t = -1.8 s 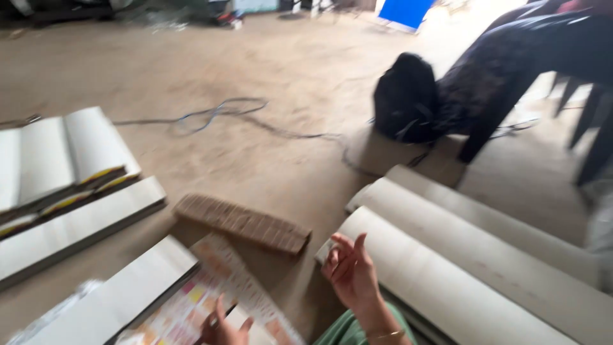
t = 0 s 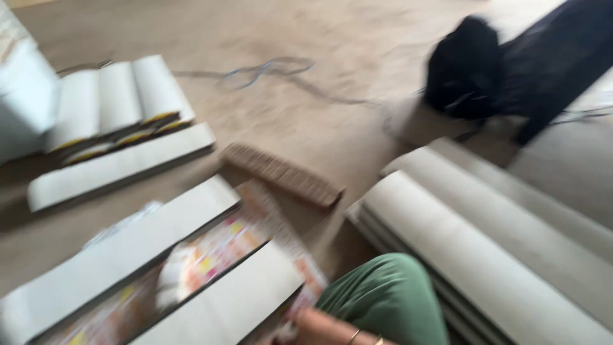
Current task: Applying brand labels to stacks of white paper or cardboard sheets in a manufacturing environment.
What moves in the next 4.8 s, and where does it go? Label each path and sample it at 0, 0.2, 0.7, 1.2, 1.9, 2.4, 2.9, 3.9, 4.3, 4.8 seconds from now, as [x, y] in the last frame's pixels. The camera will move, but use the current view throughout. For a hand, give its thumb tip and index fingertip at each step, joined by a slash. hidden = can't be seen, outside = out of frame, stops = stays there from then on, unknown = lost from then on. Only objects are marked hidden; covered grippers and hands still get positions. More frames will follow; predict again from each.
small banded bundle of paper labels: [175, 275] [175, 275] [175, 275] [175, 275] [175, 275] [170, 258] [237, 214] [288, 257] [264, 229] [204, 246]
yellow and pink brand label: hidden hidden hidden hidden hidden hidden [306, 204] [311, 195] [312, 194] [280, 211]
left hand: [288, 339]/[286, 330] [274, 336]/[273, 326] [236, 302]/[235, 295] [219, 279]/[215, 276] [220, 286]/[214, 280] [190, 268]/[169, 255] [245, 229]/[225, 212] [286, 275]/[285, 253] [266, 243]/[262, 226] [202, 240]/[197, 230]
right hand: [296, 338]/[293, 323] [304, 270]/[300, 265] [274, 249]/[276, 249] [275, 250]/[279, 250] [273, 253]/[278, 251] [290, 242]/[287, 243] [299, 208]/[297, 209] [307, 196]/[303, 199] [308, 198]/[304, 200] [275, 214]/[274, 213]

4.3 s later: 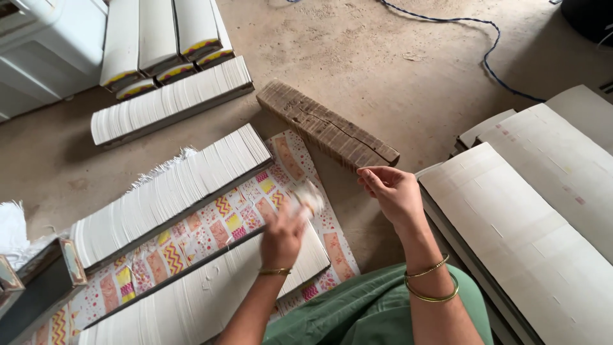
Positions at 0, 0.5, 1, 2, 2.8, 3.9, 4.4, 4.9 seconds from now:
small banded bundle of paper labels: [304, 202] [243, 202] [217, 208] stops
yellow and pink brand label: [370, 168] [327, 178] [265, 146] [260, 143] [257, 140] [278, 178] [352, 325] [378, 297]
left hand: [305, 216]/[302, 196] [242, 195]/[237, 183] [259, 148]/[227, 131] [259, 147]/[223, 130] [262, 149]/[222, 130] [240, 152]/[235, 143] [356, 320]/[361, 306] outside/[380, 332]
right hand: [364, 172]/[358, 173] [321, 182]/[321, 180] [268, 148]/[273, 143] [266, 148]/[267, 147] [264, 149]/[269, 150] [315, 176]/[307, 167] [364, 313]/[360, 306] [390, 287]/[387, 280]

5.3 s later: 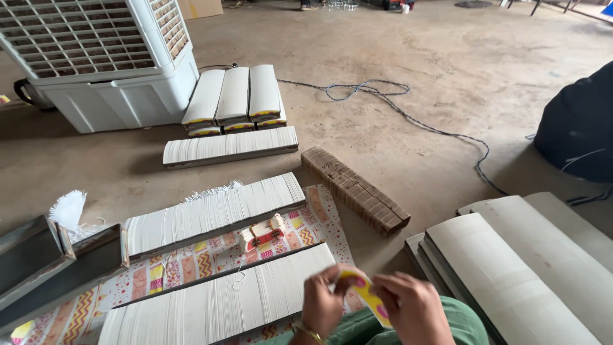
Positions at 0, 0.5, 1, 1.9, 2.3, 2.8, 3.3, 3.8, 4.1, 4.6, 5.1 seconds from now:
yellow and pink brand label: [369, 293] [350, 255] [341, 258] [340, 256] [337, 258] [336, 260] [335, 258] [337, 259] [338, 258] [339, 266] [344, 260]
left hand: [358, 276]/[363, 274] [311, 245]/[298, 226] [332, 251]/[308, 222] [338, 247]/[307, 221] [334, 248]/[305, 221] [329, 254]/[305, 222] [330, 254]/[303, 222] [331, 254]/[305, 223] [332, 255]/[307, 222] [332, 257]/[306, 225] [333, 258]/[306, 228]
right hand: [375, 289]/[375, 274] [350, 243]/[351, 240] [342, 247]/[344, 244] [334, 245]/[339, 245] [332, 247]/[334, 245] [343, 272]/[346, 265] [341, 274]/[342, 269] [347, 267]/[347, 267] [339, 259]/[345, 260] [346, 268]/[346, 265] [345, 273]/[349, 273]

